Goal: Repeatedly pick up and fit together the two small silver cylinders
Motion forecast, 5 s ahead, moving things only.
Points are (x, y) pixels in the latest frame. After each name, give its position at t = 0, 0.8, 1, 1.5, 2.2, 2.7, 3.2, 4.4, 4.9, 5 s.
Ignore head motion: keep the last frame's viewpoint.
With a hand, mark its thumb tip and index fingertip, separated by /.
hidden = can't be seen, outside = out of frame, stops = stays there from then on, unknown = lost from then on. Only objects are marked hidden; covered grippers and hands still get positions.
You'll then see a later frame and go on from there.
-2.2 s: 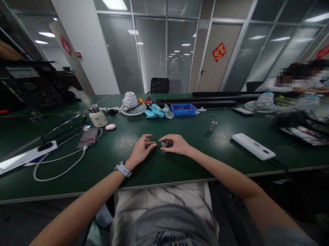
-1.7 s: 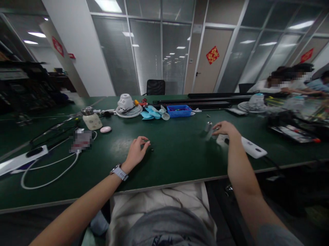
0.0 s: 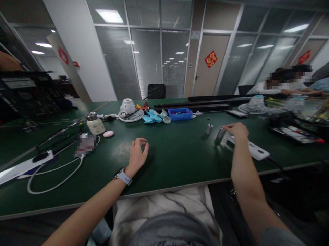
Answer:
small silver cylinder: (209, 128) (209, 128) (211, 129) (176, 141) (162, 150) (170, 145) (209, 128) (212, 130) stops
tiny dark metal fitting: hidden hidden hidden hidden hidden hidden (155, 152) hidden (214, 125) (214, 125)
left hand: (147, 144)/(147, 143) (149, 144)/(148, 145) (148, 145)/(148, 145) (155, 147)/(152, 144) (157, 145)/(151, 139) (152, 146)/(152, 141) (152, 146)/(152, 144) (148, 144)/(148, 143) stops
right hand: (224, 128)/(226, 128) (209, 126)/(216, 123) (207, 128)/(211, 126) (174, 143)/(175, 137) (160, 157)/(158, 141) (168, 148)/(167, 142) (207, 128)/(209, 125) (173, 137)/(173, 137) (215, 124)/(217, 125) (215, 124)/(216, 125)

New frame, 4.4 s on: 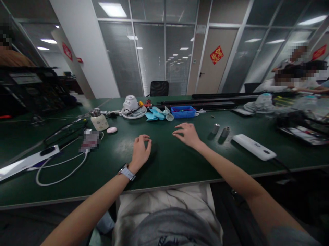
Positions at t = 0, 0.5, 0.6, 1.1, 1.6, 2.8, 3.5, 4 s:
small silver cylinder: (226, 132) (226, 132) (226, 132) (224, 133) (193, 136) (166, 145) (221, 132) hidden
left hand: (150, 141)/(150, 139) (151, 141)/(151, 141) (151, 141)/(150, 141) (151, 141)/(150, 139) (154, 142)/(153, 141) (159, 148)/(156, 141) (155, 142)/(153, 140) (152, 140)/(151, 138)
right hand: (176, 134)/(175, 134) (219, 122)/(221, 124) (218, 123)/(220, 123) (222, 131)/(227, 127) (191, 141)/(190, 135) (163, 153)/(160, 143) (216, 137)/(216, 132) (205, 124)/(207, 119)

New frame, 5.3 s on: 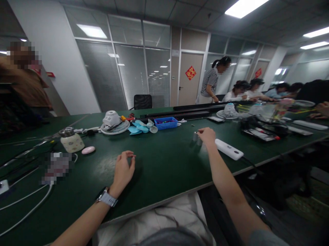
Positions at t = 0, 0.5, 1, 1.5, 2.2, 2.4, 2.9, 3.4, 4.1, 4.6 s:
small silver cylinder: (195, 136) (195, 136) (195, 136) (195, 136) (195, 136) (195, 136) (195, 135) (150, 161) (147, 166) (152, 162)
left hand: (134, 158)/(133, 154) (134, 158)/(133, 154) (134, 158)/(133, 154) (136, 158)/(134, 154) (136, 158)/(135, 156) (136, 158)/(134, 155) (136, 158)/(135, 156) (144, 160)/(141, 154) (141, 158)/(136, 155) (137, 158)/(133, 149)
right hand: (199, 132)/(198, 131) (200, 135)/(201, 134) (200, 136)/(200, 135) (200, 139)/(200, 135) (190, 135)/(194, 129) (191, 134)/(193, 132) (189, 135)/(191, 131) (148, 167)/(145, 150) (144, 173)/(143, 153) (151, 165)/(149, 159)

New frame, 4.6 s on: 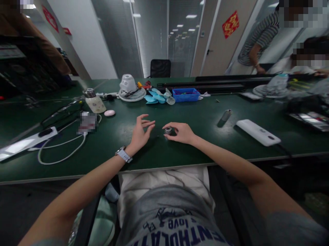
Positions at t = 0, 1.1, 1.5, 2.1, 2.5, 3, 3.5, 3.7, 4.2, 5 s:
small silver cylinder: (226, 115) (226, 115) (226, 115) (226, 115) (226, 115) (221, 117) (166, 129) (165, 130) (162, 131) (217, 116)
small silver cylinder: (169, 131) (218, 113) stops
tiny dark metal fitting: (158, 136) (156, 135) (197, 103) (220, 108) hidden hidden hidden hidden hidden hidden
left hand: (153, 126)/(149, 116) (142, 120)/(142, 118) (143, 120)/(143, 118) (145, 122)/(143, 119) (146, 122)/(143, 119) (147, 123)/(145, 120) (162, 127)/(158, 120) (164, 128)/(159, 120) (158, 132)/(155, 125) (153, 126)/(152, 124)
right hand: (167, 135)/(164, 128) (158, 138)/(156, 134) (197, 106)/(197, 105) (221, 107)/(222, 107) (222, 107)/(226, 105) (217, 119)/(221, 115) (165, 135)/(163, 123) (163, 137)/(160, 122) (162, 137)/(159, 128) (212, 121)/(212, 116)

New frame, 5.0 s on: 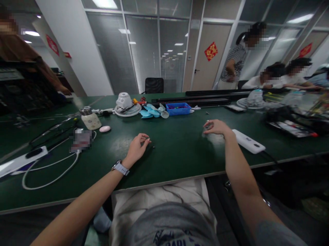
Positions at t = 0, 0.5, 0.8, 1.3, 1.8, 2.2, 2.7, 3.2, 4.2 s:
small silver cylinder: (207, 128) (214, 131) stops
small silver cylinder: (207, 125) (207, 125) (207, 125) (207, 125) (207, 125) (207, 125) (209, 123) (167, 138) (157, 145)
tiny dark metal fitting: (154, 147) (154, 147) (154, 147) (200, 116) (215, 125) hidden hidden hidden hidden
left hand: (149, 140)/(148, 138) (144, 137)/(145, 135) (140, 137)/(143, 136) (141, 137)/(143, 137) (142, 138)/(141, 134) (142, 138)/(141, 134) (143, 138)/(142, 133) (148, 138)/(147, 136) (152, 146)/(148, 138)
right hand: (204, 133)/(204, 128) (200, 121)/(200, 117) (154, 149)/(152, 144) (199, 117)/(202, 118) (214, 124)/(217, 124) (215, 125)/(217, 125) (204, 124)/(208, 121) (165, 141)/(164, 131) (155, 152)/(153, 138)

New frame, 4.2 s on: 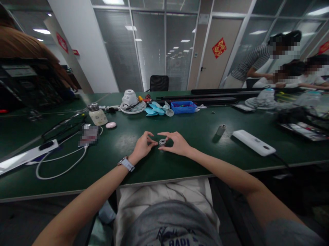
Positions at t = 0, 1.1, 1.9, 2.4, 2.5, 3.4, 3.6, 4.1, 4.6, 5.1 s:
small silver cylinder: (221, 130) (221, 130) (221, 130) (221, 130) (221, 130) (220, 131) (217, 132) (165, 143) stops
small silver cylinder: (162, 143) (210, 124) stops
tiny dark metal fitting: (157, 143) (157, 144) (202, 114) (212, 119) (212, 119) hidden hidden hidden hidden hidden
left hand: (157, 143)/(153, 136) (144, 139)/(149, 135) (147, 140)/(149, 136) (148, 140)/(150, 136) (148, 140)/(150, 135) (148, 141)/(151, 136) (148, 141)/(151, 137) (157, 139)/(159, 137) (166, 142)/(162, 132) (159, 148)/(156, 138)
right hand: (160, 150)/(158, 135) (182, 126)/(183, 121) (202, 115)/(202, 115) (213, 117)/(214, 118) (214, 117)/(215, 118) (219, 128)/(221, 125) (214, 130)/(215, 127) (161, 148)/(159, 141) (161, 150)/(164, 136) (161, 151)/(161, 140)

